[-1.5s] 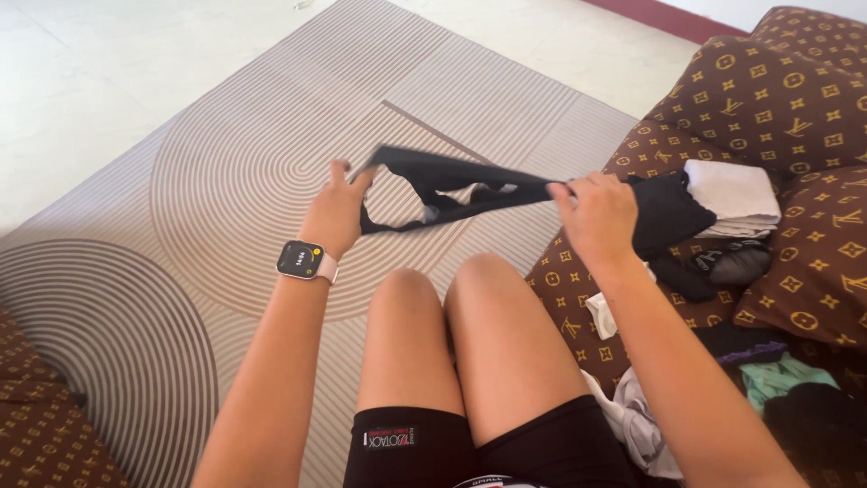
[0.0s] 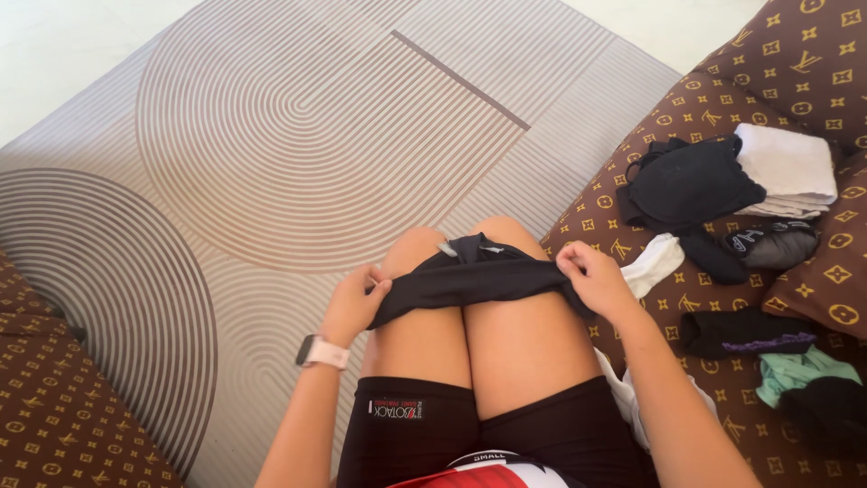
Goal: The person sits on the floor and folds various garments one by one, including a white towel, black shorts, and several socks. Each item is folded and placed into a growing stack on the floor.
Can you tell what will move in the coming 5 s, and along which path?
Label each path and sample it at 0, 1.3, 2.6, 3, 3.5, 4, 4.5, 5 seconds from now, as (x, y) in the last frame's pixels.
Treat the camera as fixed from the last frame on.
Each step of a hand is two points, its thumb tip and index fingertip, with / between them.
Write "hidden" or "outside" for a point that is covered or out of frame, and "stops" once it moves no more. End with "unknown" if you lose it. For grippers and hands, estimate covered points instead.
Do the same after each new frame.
black underwear: (474, 281) (527, 268) (528, 265) (531, 258) (521, 253) (542, 250) (526, 247) (514, 234)
left hand: (387, 287)/(386, 285) (544, 247)/(538, 229) (536, 258)/(516, 242) (526, 263)/(534, 249) (518, 243)/(519, 240) (539, 278)/(544, 249) (525, 241)/(527, 236) (539, 253)/(538, 237)
right hand: (563, 264)/(558, 265) (525, 307)/(526, 295) (556, 259)/(561, 252) (544, 285)/(551, 258) (542, 265)/(541, 247) (543, 261)/(555, 250) (534, 260)/(541, 242) (549, 234)/(551, 226)

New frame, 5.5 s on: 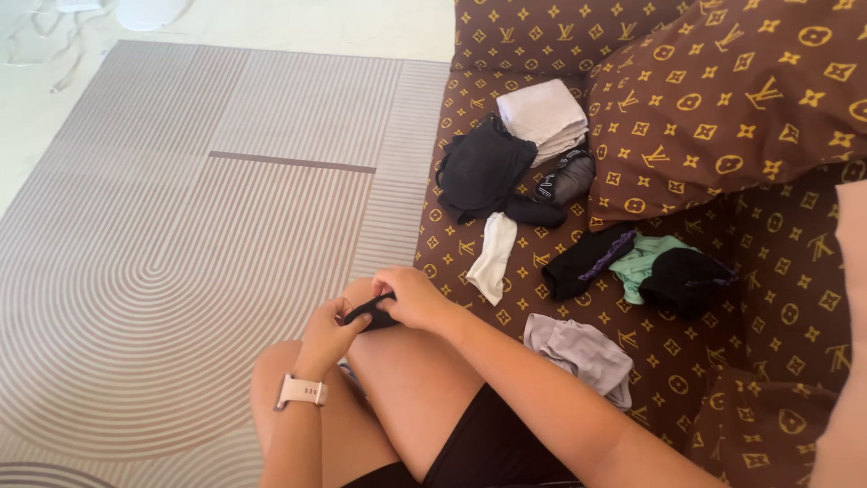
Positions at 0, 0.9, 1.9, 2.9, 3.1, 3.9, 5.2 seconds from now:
black underwear: (371, 313) (369, 304) (517, 228) stops
black sock with purple trim: (588, 260) (588, 260) (587, 259) (342, 370) (339, 360) (356, 303) (366, 308)
black sock with purple trim: (685, 282) (685, 282) (704, 220) (374, 378) (370, 362) (373, 318) (367, 318)
left hand: (368, 320)/(351, 324) (378, 300)/(374, 287) (555, 266)/(558, 255) (286, 411)/(291, 405) (270, 415)/(287, 392) (327, 315)/(315, 325) (372, 296)/(362, 286)
right hand: (382, 308)/(378, 296) (389, 285)/(387, 285) (723, 205)/(717, 184) (413, 343)/(419, 333) (400, 312)/(407, 308) (427, 321)/(432, 310) (361, 339)/(368, 328)

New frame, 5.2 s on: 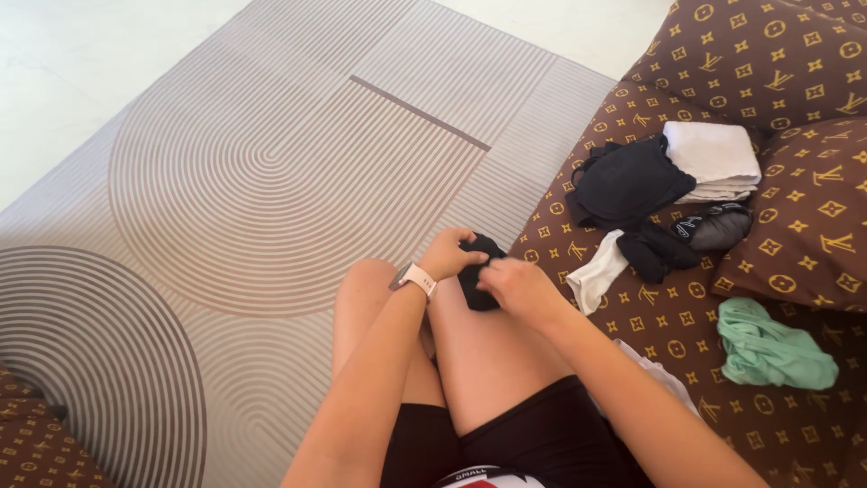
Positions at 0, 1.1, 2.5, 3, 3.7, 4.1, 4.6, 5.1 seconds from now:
black sock with purple trim: (480, 268) (484, 233) (474, 233) (523, 250) (704, 289) stops
black sock with purple trim: (480, 277) (484, 242) (470, 243) (522, 253) (704, 290) stops
pale lilac underwear: (660, 377) (660, 377) (660, 377) (660, 377) (680, 402) (591, 255) (464, 228) (401, 247)
left hand: (484, 261)/(477, 249) (483, 246)/(477, 233) (469, 219)/(482, 222) (527, 207)/(551, 218) (667, 360)/(659, 357) (560, 215)/(547, 225) (404, 174)/(406, 162) (261, 275)/(271, 255)
right hand: (478, 290)/(486, 283) (497, 251)/(499, 246) (523, 203)/(517, 207) (577, 247)/(563, 244) (734, 310)/(731, 308) (631, 253)/(627, 261) (520, 178)/(538, 215) (549, 212)/(547, 213)

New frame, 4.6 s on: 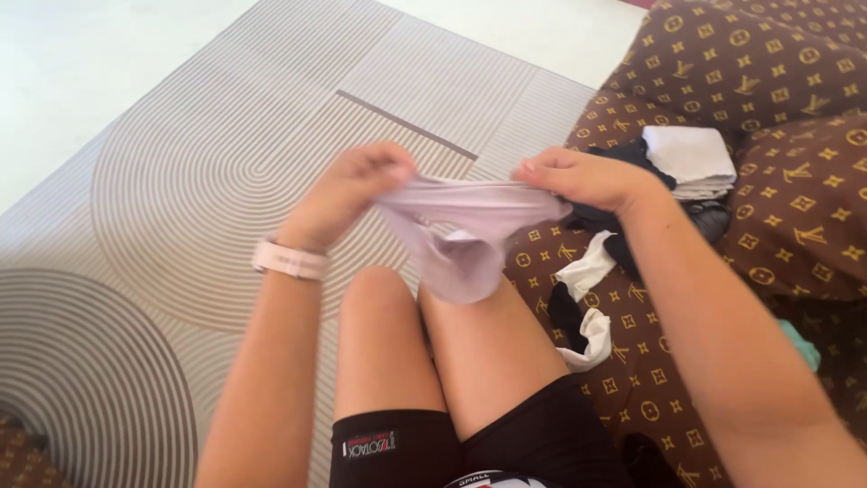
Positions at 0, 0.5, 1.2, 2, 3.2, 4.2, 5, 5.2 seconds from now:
pale lilac underwear: (463, 228) (399, 250) (420, 259) (427, 256) (426, 309) (461, 297) (495, 330) (496, 324)
left hand: (404, 178)/(406, 166) (267, 280)/(276, 261) (286, 280)/(289, 271) (310, 300)/(308, 268) (331, 352)/(317, 335) (380, 303)/(376, 321) (496, 300)/(500, 282) (498, 285)/(514, 287)
right hand: (516, 178)/(534, 213) (544, 211)/(542, 212) (566, 203)/(546, 210) (546, 243)/(540, 201) (529, 297)/(526, 279) (562, 285)/(549, 282) (511, 359)/(507, 338) (523, 347)/(511, 339)

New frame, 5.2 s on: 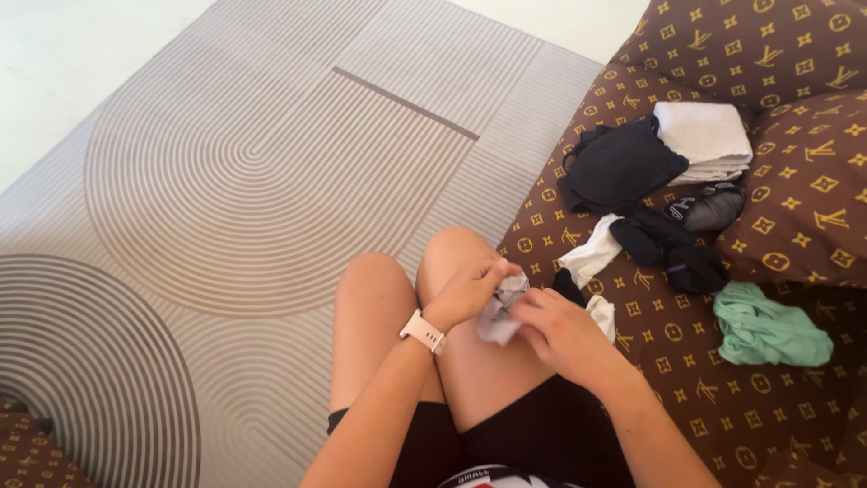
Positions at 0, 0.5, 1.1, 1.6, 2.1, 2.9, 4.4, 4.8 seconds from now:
pale lilac underwear: (503, 306) (496, 268) (488, 264) (482, 260) (465, 261) (472, 267) (630, 290) (643, 290)
mint green underwear: (767, 329) (767, 329) (767, 329) (767, 329) (767, 329) (767, 329) (767, 329) (754, 285)
left hand: (504, 266)/(521, 269) (495, 265)/(493, 239) (470, 260)/(461, 250) (476, 292)/(477, 269) (474, 258)/(470, 254) (486, 271)/(481, 266) (647, 289)/(643, 280) (691, 312)/(717, 261)
right hand: (530, 329)/(518, 321) (496, 247)/(500, 243) (509, 255)/(506, 239) (503, 293)/(507, 273) (498, 249)/(486, 243) (512, 254)/(509, 247) (742, 294)/(748, 286) (807, 244)/(803, 245)

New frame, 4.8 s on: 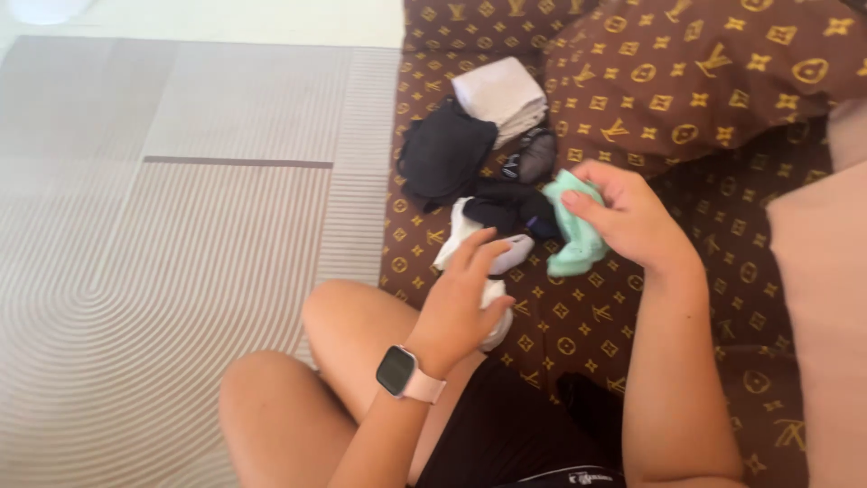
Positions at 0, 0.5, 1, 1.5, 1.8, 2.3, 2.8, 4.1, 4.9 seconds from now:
mint green underwear: (576, 224) (293, 284) (229, 286) (329, 366) (321, 372) (309, 365) (325, 348) (352, 310) (359, 320)
left hand: (506, 299)/(503, 246) (314, 316)/(306, 302) (47, 416)/(42, 397) outside outside/(219, 467) (213, 458)/(196, 448) (184, 437)/(205, 430) (337, 346)/(322, 317) (327, 335)/(311, 326)
right hand: (566, 198)/(565, 199) (305, 308)/(292, 233) (332, 243)/(307, 234) (404, 340)/(408, 347) (363, 384)/(355, 354) (349, 344)/(347, 343) (378, 321)/(374, 324) (334, 296)/(330, 286) (344, 318)/(346, 299)

